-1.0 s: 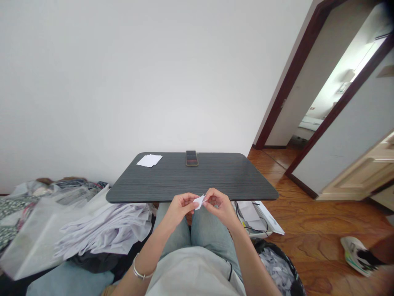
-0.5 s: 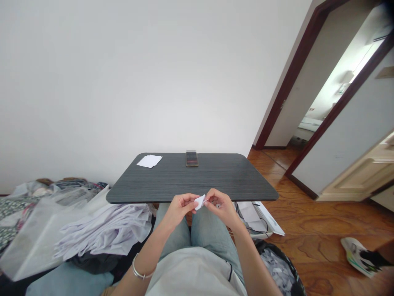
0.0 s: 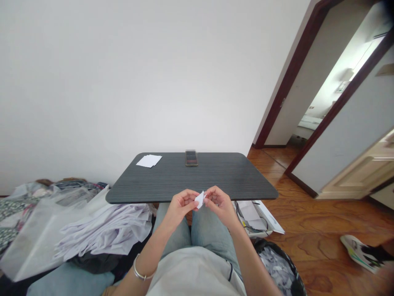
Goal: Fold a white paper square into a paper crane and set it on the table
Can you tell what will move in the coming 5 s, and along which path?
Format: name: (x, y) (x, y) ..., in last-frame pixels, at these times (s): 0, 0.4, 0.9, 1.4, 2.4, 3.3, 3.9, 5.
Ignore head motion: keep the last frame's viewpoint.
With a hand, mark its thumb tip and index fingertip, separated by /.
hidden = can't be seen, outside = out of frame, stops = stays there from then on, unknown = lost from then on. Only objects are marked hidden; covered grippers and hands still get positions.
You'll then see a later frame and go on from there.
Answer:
left hand: (201, 202)/(201, 197) (200, 204)/(201, 198) (200, 206)/(201, 201) (200, 206)/(201, 199) (205, 202)/(204, 202) (204, 202)/(206, 203) (207, 204)/(207, 205) (203, 201)/(205, 201)
right hand: (205, 199)/(205, 198) (205, 200)/(205, 200) (208, 203)/(207, 204) (208, 204)/(209, 207) (211, 200)/(206, 203) stops

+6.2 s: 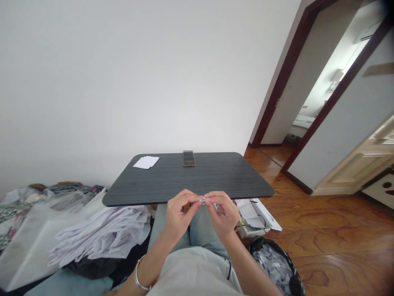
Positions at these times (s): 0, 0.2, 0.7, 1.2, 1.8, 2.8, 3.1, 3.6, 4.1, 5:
right hand: (207, 200)/(205, 203) (208, 200)/(205, 203) (208, 200)/(212, 201) (208, 199)/(215, 197) (205, 199)/(204, 202) (207, 191)/(203, 201) (203, 196)/(202, 197) (206, 195)/(203, 199) (208, 198)/(202, 200) (208, 198)/(205, 203)

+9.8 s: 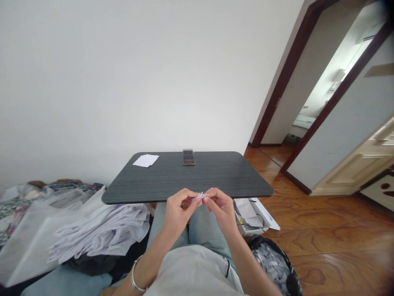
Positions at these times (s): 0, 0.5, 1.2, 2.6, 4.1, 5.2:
left hand: (201, 199)/(202, 200) (200, 200)/(202, 201) (199, 199)/(202, 200) (197, 197)/(193, 192) (198, 199)/(193, 195) (199, 198)/(194, 197)

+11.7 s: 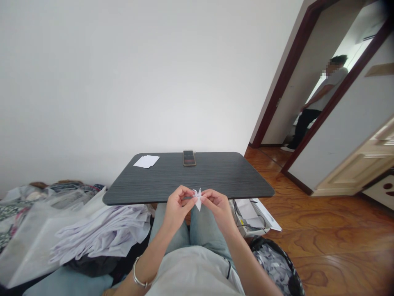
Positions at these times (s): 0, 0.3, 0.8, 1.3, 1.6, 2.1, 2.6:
left hand: (198, 199)/(193, 197) (199, 199)/(192, 197) (199, 198)/(194, 195) (195, 193)/(194, 193) (189, 188)/(195, 186) (198, 197)/(192, 203) (197, 195)/(193, 203)

